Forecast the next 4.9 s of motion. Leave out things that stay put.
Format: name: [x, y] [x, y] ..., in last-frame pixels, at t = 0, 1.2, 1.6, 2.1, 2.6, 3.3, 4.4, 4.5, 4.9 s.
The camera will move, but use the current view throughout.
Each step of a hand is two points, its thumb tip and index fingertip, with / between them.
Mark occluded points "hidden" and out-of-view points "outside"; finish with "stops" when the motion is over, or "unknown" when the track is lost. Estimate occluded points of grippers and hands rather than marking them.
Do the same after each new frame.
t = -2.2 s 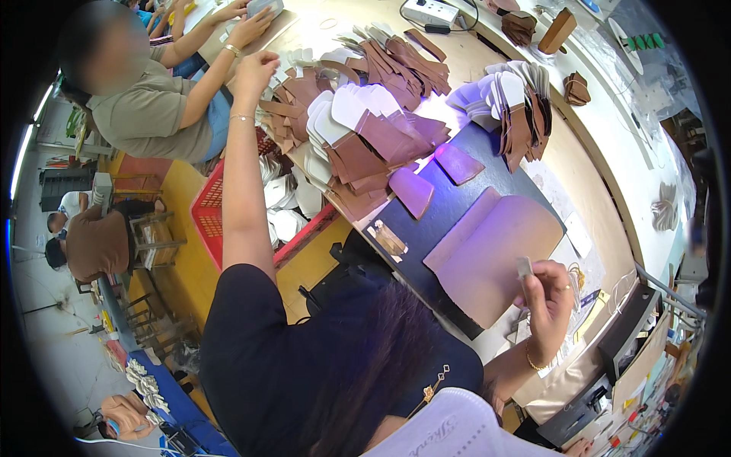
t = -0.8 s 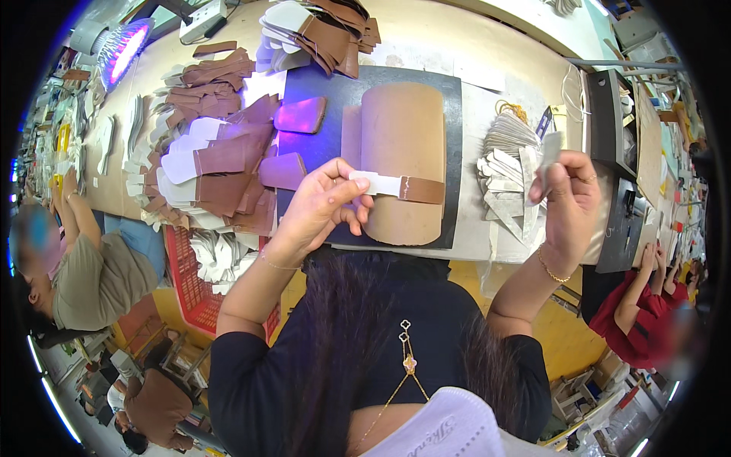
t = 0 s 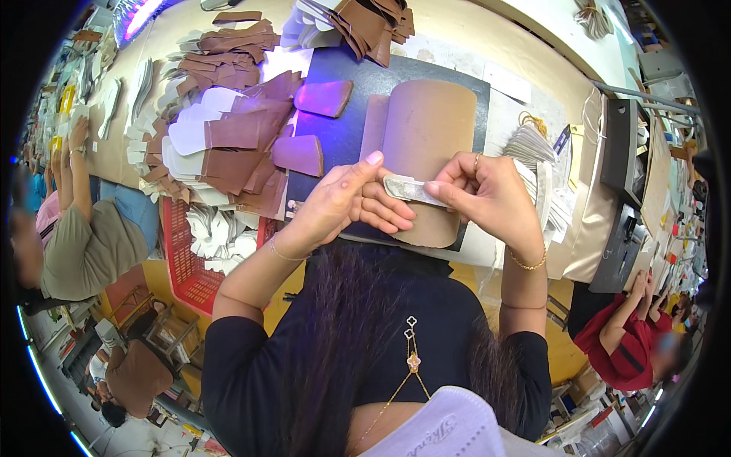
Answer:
white reinforcement strip: [425, 193] [432, 204] [428, 201] [420, 204] [409, 204] [408, 201] [410, 207] [406, 213] [454, 198]
brown leather strip with white tab: [418, 203] [431, 211] [430, 207] [428, 194] [415, 195] [414, 192] [415, 200] [405, 205] [465, 185]
left hand: [372, 146]/[401, 187] [393, 186]/[397, 202] [392, 185]/[390, 197] [369, 183]/[372, 193] [361, 182]/[364, 192] [361, 181]/[366, 190] [358, 186]/[360, 197] [359, 191]/[359, 201] [417, 151]/[404, 153]
right hand: [429, 187]/[441, 191] [447, 204]/[457, 202] [443, 199]/[467, 188] [465, 201]/[485, 186] [459, 192]/[466, 173] [464, 188]/[462, 181] [453, 244]/[469, 181] [463, 237]/[478, 187] [501, 222]/[515, 216]

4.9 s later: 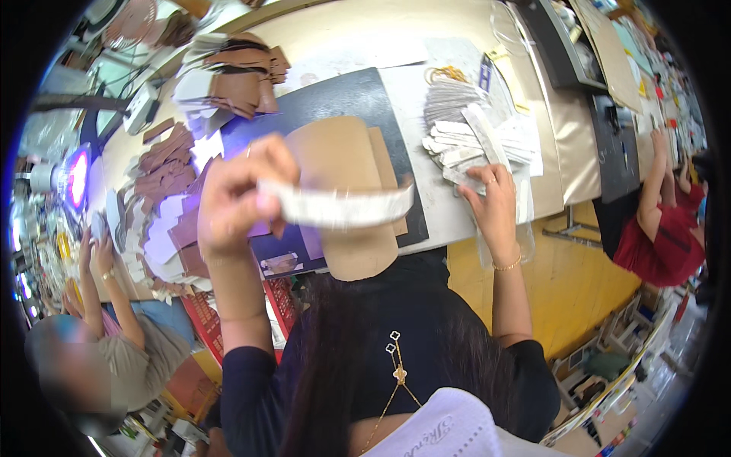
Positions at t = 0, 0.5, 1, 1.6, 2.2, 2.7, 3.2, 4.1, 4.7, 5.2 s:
white reinforcement strip: [340, 209] [326, 101] stops
white reinforcement strip: [466, 181] [478, 181] [495, 179] [481, 156] [482, 156] [474, 144] [468, 131] [346, 222] [347, 224] [358, 223]
brown leather strip with white tab: hidden hidden hidden hidden [136, 270] [160, 285] [223, 323] [350, 232] [356, 221] [362, 212]
left hand: [266, 198]/[281, 195] [274, 117]/[262, 116] [128, 252]/[129, 255] [134, 252]/[135, 257] [105, 279]/[110, 284] [123, 284]/[126, 277] [130, 337]/[126, 310] [279, 205]/[327, 218] [309, 217]/[331, 225] [318, 223]/[330, 228]
right hand: [464, 187]/[474, 174] [481, 174]/[482, 165] [493, 143]/[492, 135] [477, 143]/[478, 134] [476, 139]/[475, 131] [469, 133]/[466, 123] [471, 129]/[460, 115] [344, 218]/[359, 213] [345, 218]/[363, 215] [365, 222]/[369, 205]

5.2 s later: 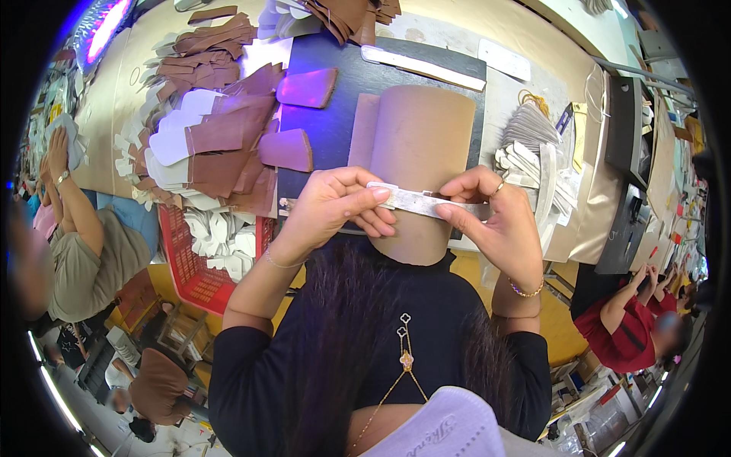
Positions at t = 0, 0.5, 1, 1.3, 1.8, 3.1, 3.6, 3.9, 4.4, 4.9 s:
white reinforcement strip: [425, 205] [422, 205] [419, 205] [412, 207] [397, 206] [404, 191] [419, 202] [471, 84] [416, 69] [416, 69]
brown leather strip with white tab: [429, 194] [431, 193] [427, 194] [419, 196] [406, 196] [411, 183] [431, 193] hidden hidden hidden
white reinforcement strip: hidden hidden hidden hidden hidden hidden hidden [517, 203] [539, 184] [546, 213]
left hand: [381, 186]/[386, 195] [376, 186]/[382, 193] [344, 181]/[351, 188] [346, 180]/[352, 186] [342, 178]/[348, 185] [358, 177]/[363, 185] [376, 180]/[377, 183] [414, 60]/[410, 70] [288, 55]/[279, 54] [193, 16]/[191, 13]
right hand: [437, 208]/[446, 193] [436, 204]/[452, 188] [459, 211]/[475, 189] [450, 201]/[469, 179] [458, 190]/[461, 166] [406, 260]/[452, 180] [501, 198]/[518, 169] [538, 180]/[550, 168] [541, 178]/[545, 180] [556, 191]/[557, 193]

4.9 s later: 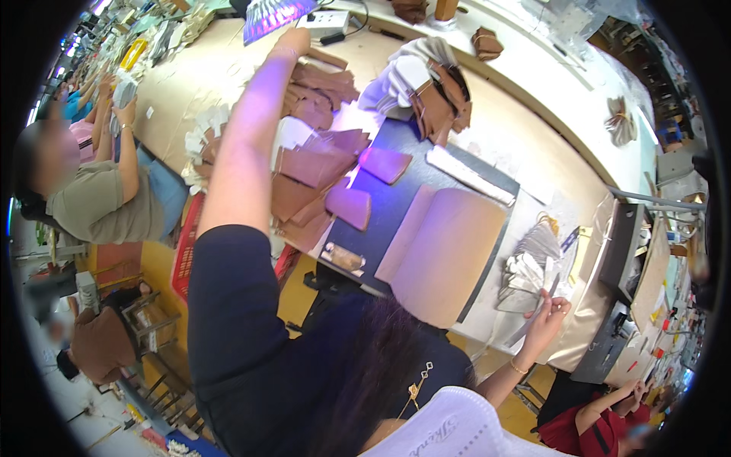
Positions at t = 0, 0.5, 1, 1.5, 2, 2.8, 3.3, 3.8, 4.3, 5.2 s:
white reinforcement strip: [537, 316] [538, 316] [551, 292] [551, 282] [469, 273] [446, 265] [452, 268] [451, 267] [452, 274] [430, 271]
brown leather strip with white tab: [327, 57] [351, 38] [559, 282] [452, 268] [449, 269] [442, 273] [447, 275] [451, 274] [458, 265] [435, 264]
left hand: [302, 47]/[301, 42] [343, 56]/[335, 48] [527, 271]/[530, 255] [432, 263]/[432, 242] [427, 247]/[434, 241] [419, 247]/[428, 249] [417, 253]/[424, 240] [413, 252]/[413, 229] [396, 247]/[392, 222] [393, 246]/[388, 224]
right hand: [549, 298]/[550, 301] [557, 296]/[558, 298] [562, 284]/[565, 272] [550, 290]/[551, 276] [480, 274]/[478, 274] [454, 261]/[460, 268] [462, 270]/[472, 272] [464, 269]/[475, 274] [482, 282]/[489, 289] [464, 272]/[458, 278]

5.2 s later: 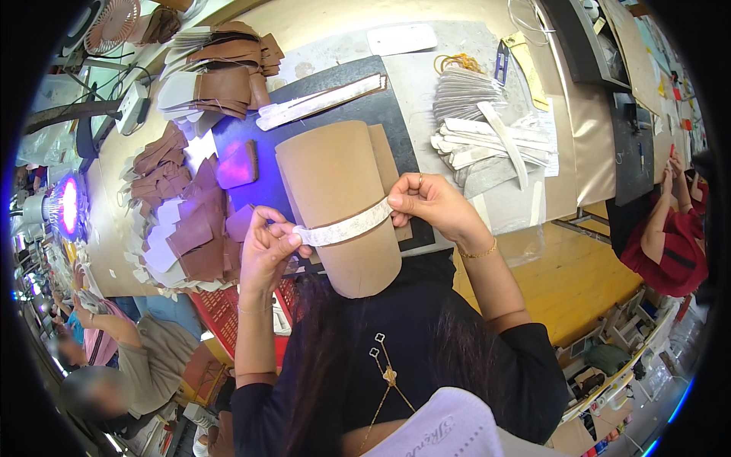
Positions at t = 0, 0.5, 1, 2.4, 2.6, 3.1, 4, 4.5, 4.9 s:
white reinforcement strip: [348, 227] [356, 218] [346, 185] [324, 108] [314, 103] stops
white reinforcement strip: hidden hidden hidden [499, 126] [511, 130] [523, 109] [521, 139] [518, 141] [514, 141]
left hand: [296, 234]/[280, 217] [302, 231]/[289, 214] [328, 205]/[309, 181] [266, 117]/[261, 107] [254, 165]/[245, 147] [141, 223]/[137, 231] [152, 229]/[133, 216] [136, 238]/[133, 236] [153, 230]/[149, 239]
right hand: [389, 198]/[391, 205] [411, 188]/[402, 188] [345, 272]/[318, 200] [509, 145]/[514, 132] [512, 137]/[518, 133] [528, 130]/[538, 126] [523, 138]/[530, 113] [519, 139]/[522, 117] [514, 142]/[515, 124]

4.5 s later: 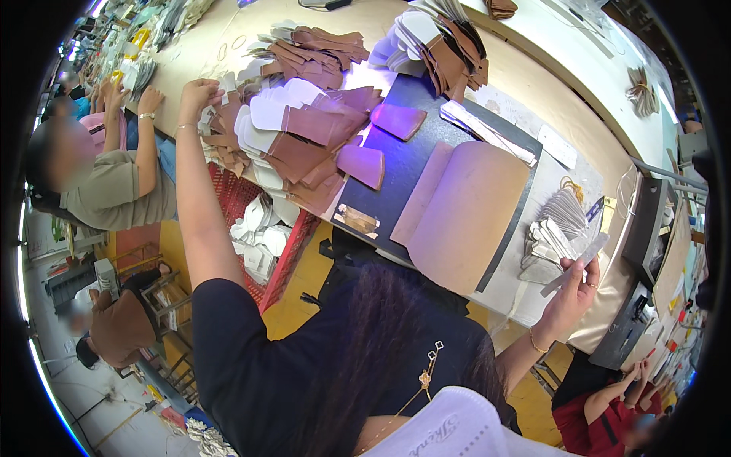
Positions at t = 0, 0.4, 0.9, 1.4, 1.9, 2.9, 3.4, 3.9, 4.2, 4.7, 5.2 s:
white reinforcement strip: [576, 264] [574, 262] [574, 267] [571, 274] [596, 263] [462, 230] [459, 230] [465, 240] [465, 239] [461, 239] [458, 245]
brown leather strip with white tab: hidden hidden [206, 95] [192, 64] [487, 237] [453, 237] [464, 236] [473, 235] [472, 234] [467, 233] [463, 238]
left hand: [218, 85]/[215, 81] [237, 93]/[225, 97] [186, 87]/[192, 86] [173, 70]/[181, 69] [478, 224]/[476, 211] [438, 174]/[441, 215] [446, 205]/[445, 220] [438, 204]/[438, 220] [438, 205]/[436, 219] [428, 203]/[426, 215] [419, 202]/[415, 214]
right hand: [580, 262]/[586, 252] [576, 262]/[581, 252] [581, 261]/[583, 252] [584, 261]/[585, 251] [598, 269]/[596, 255] [466, 223]/[470, 235] [466, 224]/[471, 235] [478, 245]/[484, 251] [477, 243]/[484, 251] [481, 254]/[491, 264] [489, 250]/[492, 262]

